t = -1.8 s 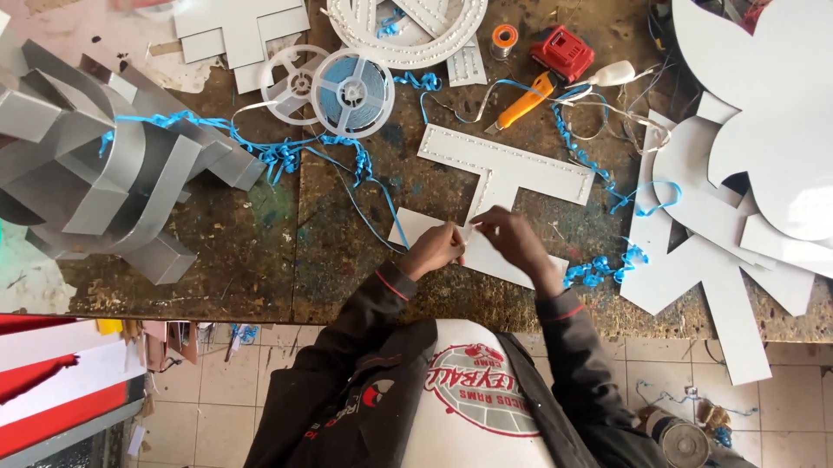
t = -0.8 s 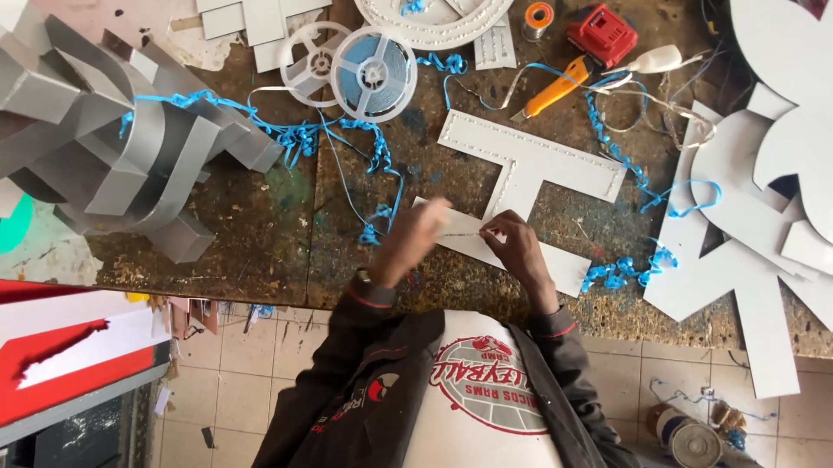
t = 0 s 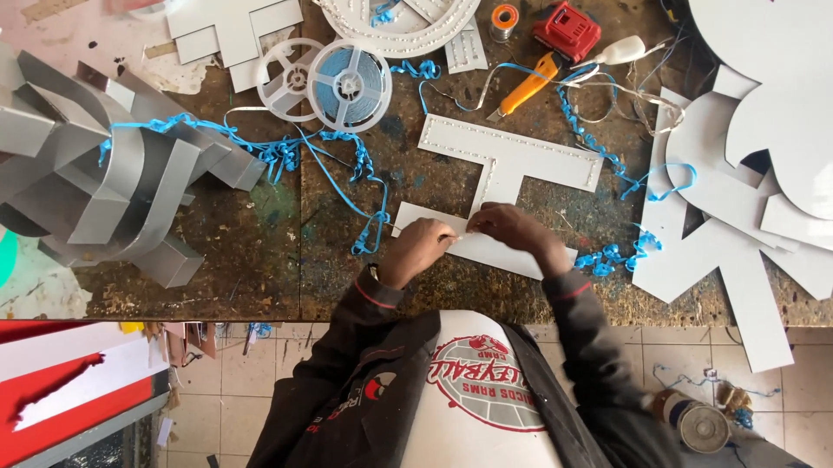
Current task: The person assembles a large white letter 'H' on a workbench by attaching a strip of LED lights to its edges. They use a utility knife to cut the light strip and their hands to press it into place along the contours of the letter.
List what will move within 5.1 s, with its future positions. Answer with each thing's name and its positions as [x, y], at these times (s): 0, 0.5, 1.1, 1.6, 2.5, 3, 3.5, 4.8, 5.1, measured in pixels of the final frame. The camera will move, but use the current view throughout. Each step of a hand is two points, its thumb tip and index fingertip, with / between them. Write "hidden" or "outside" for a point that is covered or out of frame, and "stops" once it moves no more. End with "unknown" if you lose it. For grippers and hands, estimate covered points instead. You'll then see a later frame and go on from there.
white letter H: [497, 191] [497, 191] [497, 191] [497, 191] [497, 191] [497, 191] [497, 191] [460, 225] [440, 227]
white LED strip: [459, 235] [451, 221] [452, 221] [451, 218] [437, 215] [436, 213] [434, 212] [431, 150] [441, 147]
left hand: [455, 238]/[453, 244] [435, 218]/[438, 219] [438, 216]/[434, 217] [436, 213]/[434, 211] [404, 205]/[405, 204] [400, 202]/[403, 200] [405, 206]/[404, 204] [436, 137]/[440, 134] [456, 133]/[461, 126]
right hand: [475, 228]/[466, 229] [468, 226]/[467, 223] [465, 228]/[470, 224] [465, 230]/[469, 225] [471, 227]/[469, 222] [470, 229]/[469, 223] [467, 236]/[464, 231] [422, 290]/[422, 264] [451, 209]/[446, 196]

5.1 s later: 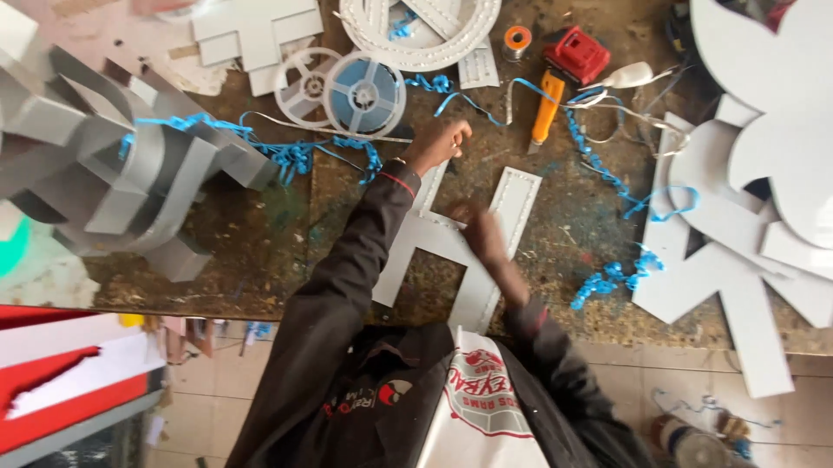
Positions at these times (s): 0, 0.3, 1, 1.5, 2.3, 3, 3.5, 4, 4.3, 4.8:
white LED strip: [446, 161] [444, 142] [442, 139] [434, 139] [433, 151] [428, 151] [424, 145] stops
left hand: [462, 149]/[466, 142] [448, 139]/[452, 131] [440, 129]/[446, 123] [441, 140]/[436, 135] [431, 147]/[438, 143] [420, 145]/[422, 147] [415, 141]/[412, 144] stops
right hand: [454, 221]/[449, 209] [461, 205]/[478, 178] [442, 146]/[450, 135] [435, 139]/[439, 138] [437, 153]/[439, 146] [442, 150]/[440, 145] [439, 151]/[435, 150] [433, 149]/[432, 147] [432, 149]/[432, 146] [439, 147]/[437, 145]

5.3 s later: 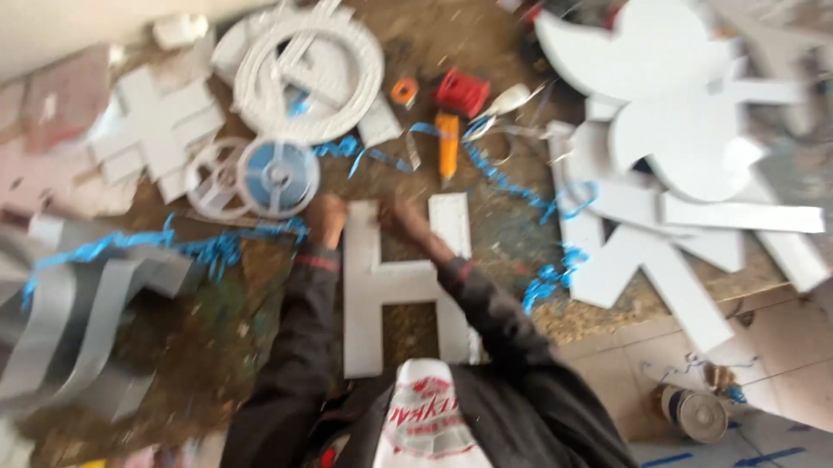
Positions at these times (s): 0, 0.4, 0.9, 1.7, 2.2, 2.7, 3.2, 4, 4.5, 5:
white letter H: [407, 282] [416, 273] [389, 284] [382, 288] [384, 288] [379, 295] stops
white LED strip: [362, 204] [373, 191] [401, 188] [421, 197] [422, 188] [433, 198] [428, 211] [425, 218] [435, 224] [437, 220]
long tangle of blue backing tape: [215, 250] [215, 250] [215, 250] [215, 250] [277, 227] [237, 239] stops
left hand: [344, 203]/[344, 207] [357, 183]/[359, 186] [401, 180]/[408, 186] [395, 187]/[404, 175] [268, 216]/[234, 185] [420, 192]/[418, 180] [425, 214]/[425, 209] [430, 226]/[421, 221] [427, 230]/[424, 234] [427, 213]/[427, 222]
right hand: [375, 198]/[375, 195] [474, 331]/[441, 284] [396, 355]/[395, 307] [438, 221]/[441, 219] [438, 220]/[444, 218] [439, 219]/[446, 217] [432, 213]/[441, 211] [434, 222]/[438, 218] [439, 233]/[445, 218] [439, 228]/[448, 222]

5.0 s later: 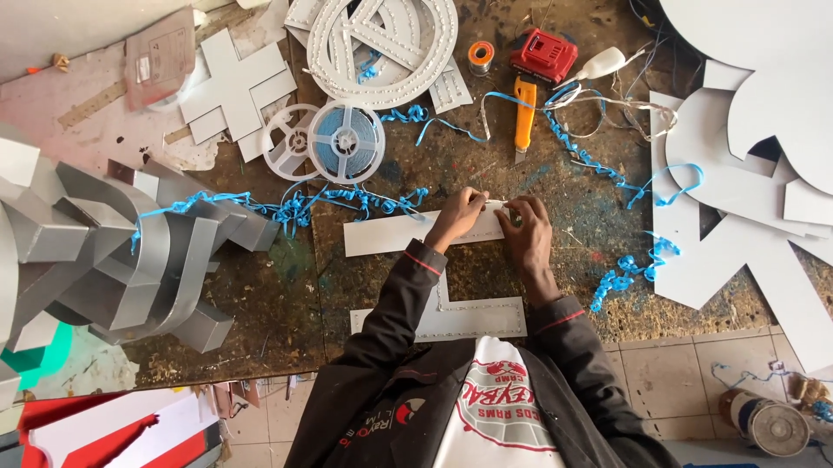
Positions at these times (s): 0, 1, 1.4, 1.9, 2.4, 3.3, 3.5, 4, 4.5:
white letter H: [431, 277] [431, 277] [431, 277] [431, 277] [431, 277] [431, 277] [429, 277] [441, 283] [471, 292]
white LED strip: [495, 202] [459, 211] [436, 215] [428, 216] [428, 215] [432, 215] [431, 216] [431, 221] [438, 232]
left hand: [484, 193]/[483, 202] [424, 221]/[422, 224] [381, 226]/[381, 228] [365, 226]/[363, 228] [367, 224]/[364, 226] [369, 222]/[366, 222] [370, 223]/[362, 222] [377, 227]/[363, 224] [408, 232]/[399, 237]
right hand: [496, 211]/[506, 204] [500, 210]/[498, 207] [501, 211]/[497, 207] [500, 209]/[498, 207] [500, 209]/[498, 207] [504, 217]/[497, 211] [492, 229]/[498, 208] [468, 234]/[505, 197] [461, 240]/[502, 203]

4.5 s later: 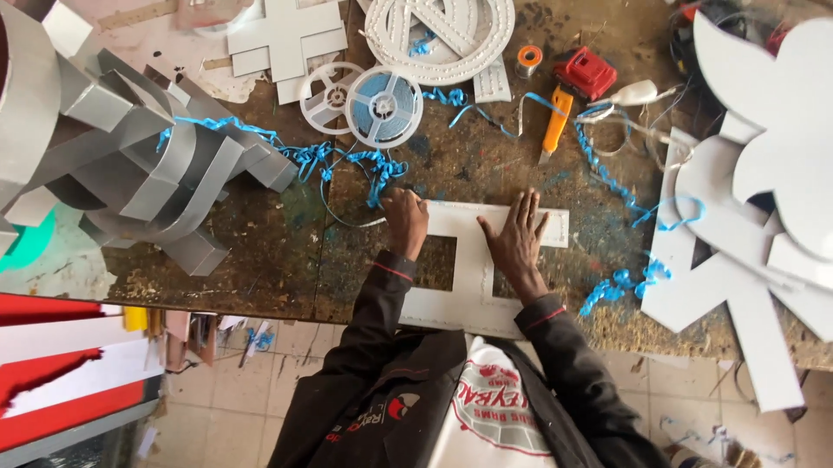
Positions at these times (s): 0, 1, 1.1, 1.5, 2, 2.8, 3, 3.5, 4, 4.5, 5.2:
white letter H: [474, 266] [500, 250] [499, 250] [502, 252] [503, 251] [501, 249] [500, 248] [502, 248] [500, 247] [484, 245] [455, 243]
white LED strip: [456, 205] [442, 197] [442, 197] [467, 197] [458, 199] [438, 199] [440, 197] [434, 203] [432, 203] [463, 163] [511, 139]
left hand: [423, 204]/[414, 206] [387, 199]/[390, 182] [434, 199]/[433, 188] [456, 194]/[452, 197] [447, 205]/[445, 201] [419, 205]/[417, 208] [422, 204]/[424, 209] [411, 203]/[409, 202] [412, 207]/[413, 212] [453, 151]/[451, 155] [509, 149]/[505, 155]
right hand: [476, 217]/[520, 194] [496, 202]/[527, 171] [496, 203]/[527, 171] [498, 204]/[528, 173] [498, 204]/[528, 172] [497, 202]/[527, 170] [496, 202]/[526, 171] [497, 201]/[527, 170] [504, 208]/[526, 178] [544, 245]/[565, 228] [512, 230]/[523, 238]

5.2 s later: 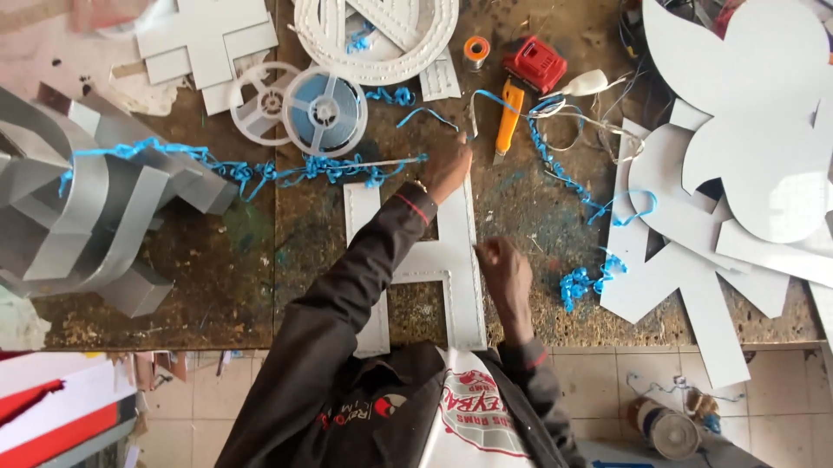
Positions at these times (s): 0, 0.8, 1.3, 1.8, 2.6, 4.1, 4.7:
white LED strip: [465, 146] [466, 170] [454, 175] [451, 176] [453, 174] [413, 178] [423, 191]
long tangle of blue backing tape: [312, 169] [312, 169] [312, 169] [312, 169] [312, 169] [314, 195] [328, 195]
left hand: [464, 154]/[461, 161] [459, 170]/[454, 169] [443, 173]/[442, 181] [436, 172]/[433, 176] [434, 172]/[428, 180] [270, 198]/[259, 197] [419, 215]/[406, 210]
right hand: [472, 247]/[484, 252] [460, 174]/[471, 176] [461, 178]/[463, 175] [470, 180]/[465, 176] [469, 182]/[466, 176] [438, 209]/[449, 176] [436, 207]/[447, 178]

